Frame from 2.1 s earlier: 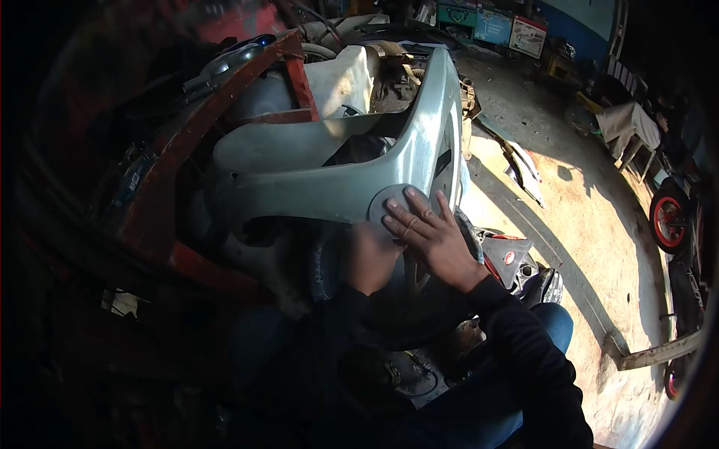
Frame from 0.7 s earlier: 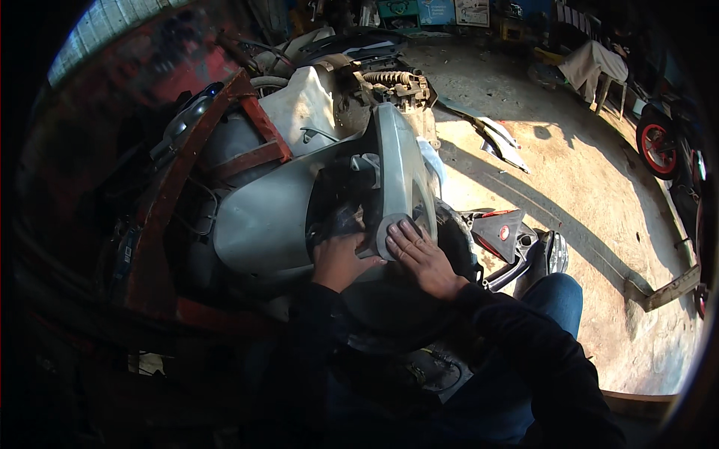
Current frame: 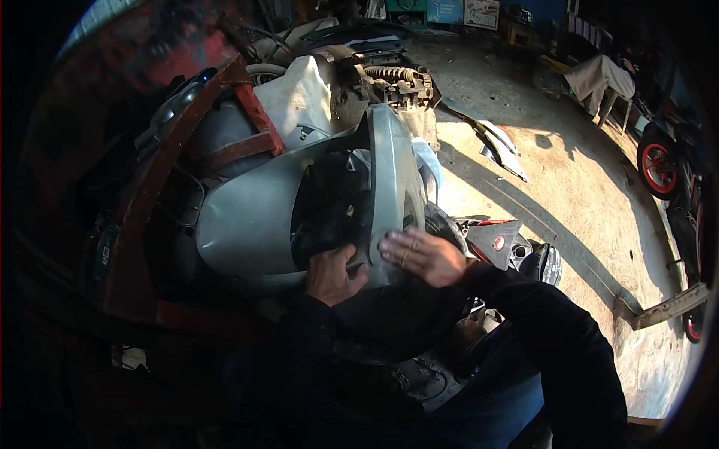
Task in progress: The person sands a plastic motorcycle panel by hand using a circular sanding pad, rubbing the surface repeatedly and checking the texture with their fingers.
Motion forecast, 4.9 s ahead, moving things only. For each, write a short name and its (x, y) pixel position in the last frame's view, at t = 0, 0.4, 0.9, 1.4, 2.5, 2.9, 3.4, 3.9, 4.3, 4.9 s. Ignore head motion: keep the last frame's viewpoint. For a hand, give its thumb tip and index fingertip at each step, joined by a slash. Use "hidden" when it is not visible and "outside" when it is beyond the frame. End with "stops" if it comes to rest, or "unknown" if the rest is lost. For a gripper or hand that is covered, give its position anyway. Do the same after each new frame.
silver plastic motorcycle panel: (388, 185) (378, 187) (386, 187) (384, 176) (389, 155) (387, 204) (387, 214) (386, 190) (379, 190) (374, 195)
round grey sanding pad: (385, 249) (371, 237) (381, 247) (372, 213) (368, 188) (368, 142) (370, 161) (382, 270) (370, 248) (375, 277)
left hand: (371, 266)/(353, 259) (350, 245)/(345, 256) (353, 245)/(348, 260) (352, 252)/(347, 266) (352, 253)/(347, 265) (355, 256)/(350, 266) (351, 254)/(347, 265) (351, 247)/(347, 260) (345, 248)/(342, 259) (344, 249)/(341, 259)
right hand: (410, 266)/(385, 250) (400, 254)/(373, 239) (410, 262)/(383, 251) (399, 237)/(372, 216) (383, 215)/(367, 194) (391, 174)/(370, 144) (384, 203)/(368, 168) (400, 285)/(381, 266) (381, 277)/(367, 250) (399, 284)/(374, 271)

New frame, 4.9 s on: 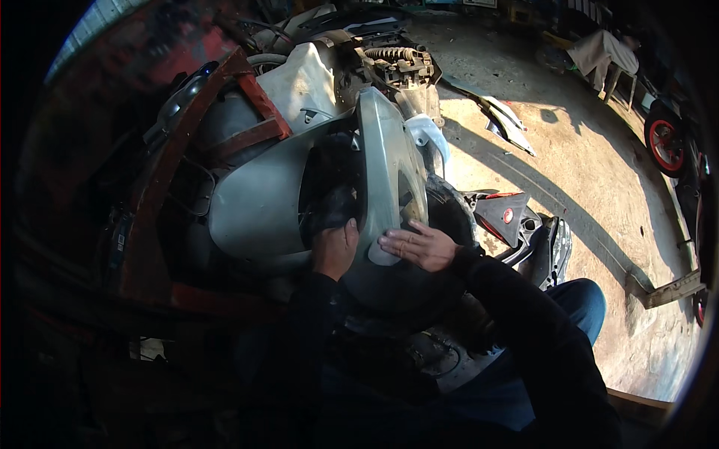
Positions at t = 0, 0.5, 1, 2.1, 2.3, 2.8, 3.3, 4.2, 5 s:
silver plastic motorcycle panel: (380, 168) (378, 188) (375, 159) (359, 168) (350, 172) (325, 189) (313, 195) (300, 167) (308, 199)
round grey sanding pad: (385, 249) (363, 146) (384, 193) (398, 169) (378, 133) hidden hidden (310, 194) (341, 158)
left hand: (353, 222)/(351, 233) (355, 225)/(355, 236) (353, 222)/(350, 232) (348, 227)/(345, 239) (337, 221)/(332, 236) (331, 252)/(324, 262) (287, 187)/(308, 179) (283, 188)/(311, 179) (280, 200)/(307, 190)
right hand: (409, 256)/(384, 243) (389, 180)/(363, 148) (379, 224)/(375, 195) (391, 193)/(395, 164) (388, 146)/(383, 132) (417, 263)/(419, 266) (396, 228)/(405, 229) (309, 241)/(310, 206) (344, 176)/(335, 159)

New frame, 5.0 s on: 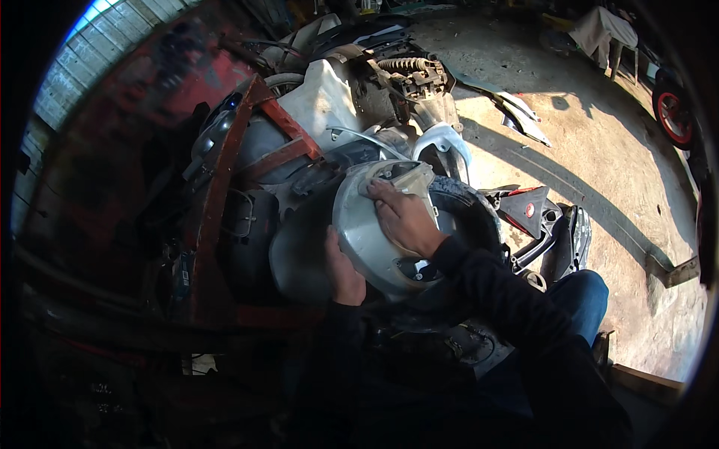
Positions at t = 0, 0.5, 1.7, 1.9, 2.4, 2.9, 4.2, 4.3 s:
silver plastic motorcycle panel: (351, 224) (348, 218) (344, 232) (354, 230) (365, 214) (359, 219) (354, 214) (360, 208)
round grey sanding pad: (376, 189) (365, 185) (347, 215) (358, 201) (356, 250) (344, 253) (350, 223) (347, 231)
left hand: (327, 229)/(348, 217) (381, 251)/(375, 228) (377, 267)/(376, 243) (385, 269)/(385, 243) (393, 279)/(387, 242) (385, 274)/(381, 254) (388, 276)/(388, 265) (388, 276)/(388, 266)
right hand: (381, 205)/(371, 189) (382, 200)/(365, 189) (372, 233)/(352, 221) (376, 204)/(363, 202) (376, 246)/(355, 245) (368, 269)/(359, 267) (367, 234)/(355, 235) (367, 233)/(356, 235)

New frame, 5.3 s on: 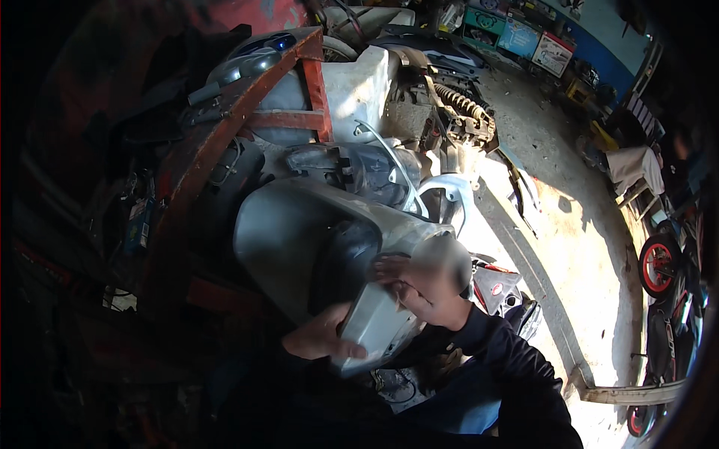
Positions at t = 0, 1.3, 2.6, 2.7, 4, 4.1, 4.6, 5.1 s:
silver plastic motorcycle panel: (371, 290) (370, 281) (372, 273) (363, 297) (363, 278) (368, 279) (369, 272) (374, 265)
round grey sanding pad: (385, 269) (404, 246) (347, 314) (385, 267) (385, 247) (394, 242) (391, 249) (389, 243)
left hand: (371, 353)/(385, 320) (362, 336)/(383, 281) (293, 259)/(382, 277) (295, 250)/(389, 264) (359, 327)/(383, 275) (360, 325)/(383, 274) (375, 298)/(383, 266) (385, 290)/(388, 263)
right hand: (403, 276)/(387, 267) (407, 285)/(389, 272) (382, 317)/(361, 307) (399, 283)/(383, 273) (399, 265)/(385, 255) (406, 253)/(391, 242) (411, 270)/(395, 256) (415, 243)/(401, 233)

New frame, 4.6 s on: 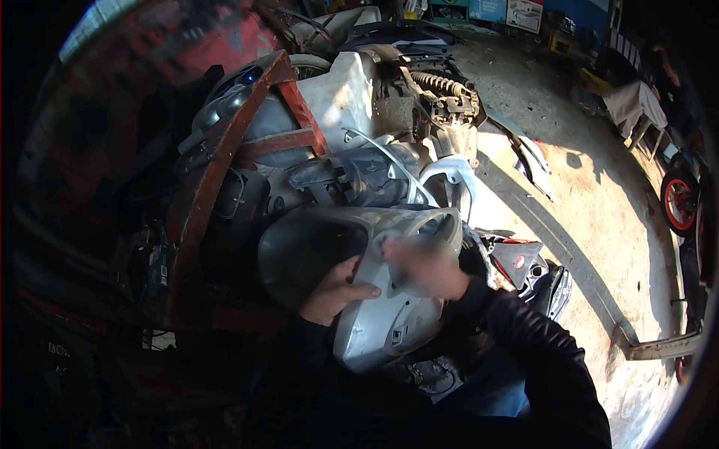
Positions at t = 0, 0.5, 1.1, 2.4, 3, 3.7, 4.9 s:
round grey sanding pad: (386, 246) (388, 239) (418, 214) (408, 227) (418, 227) (393, 234) (407, 221)
right hand: (410, 262)/(392, 251) (413, 235)/(397, 228) (417, 231)/(405, 223) (426, 247)/(413, 234) (431, 245)/(418, 231) (413, 235)/(399, 228) (415, 226)/(402, 219)

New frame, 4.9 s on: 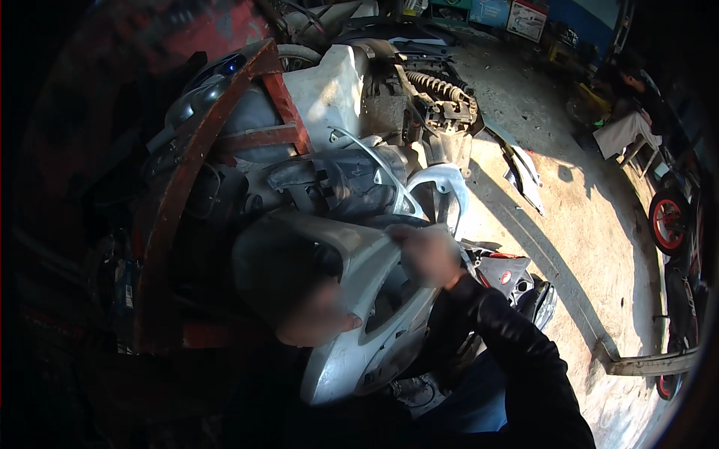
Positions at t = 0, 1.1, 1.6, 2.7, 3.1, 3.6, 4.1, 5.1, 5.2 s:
round grey sanding pad: (398, 235) (376, 249) (355, 247) (367, 239) (390, 234) (387, 236) (406, 233) (367, 256) (372, 241)
left hand: (357, 322)/(361, 279) (359, 322)/(364, 278) (369, 330)/(371, 284) (377, 330)/(370, 289) (374, 330)/(370, 287) (373, 331)/(371, 283) (373, 334)/(372, 291) (376, 334)/(373, 296) (375, 335)/(372, 297)
right hand: (407, 241)/(393, 232) (395, 262)/(377, 253) (376, 250)/(361, 242) (387, 245)/(370, 241) (398, 251)/(385, 242) (389, 258)/(377, 247) (402, 249)/(388, 238) (382, 269)/(368, 254) (387, 269)/(368, 253)

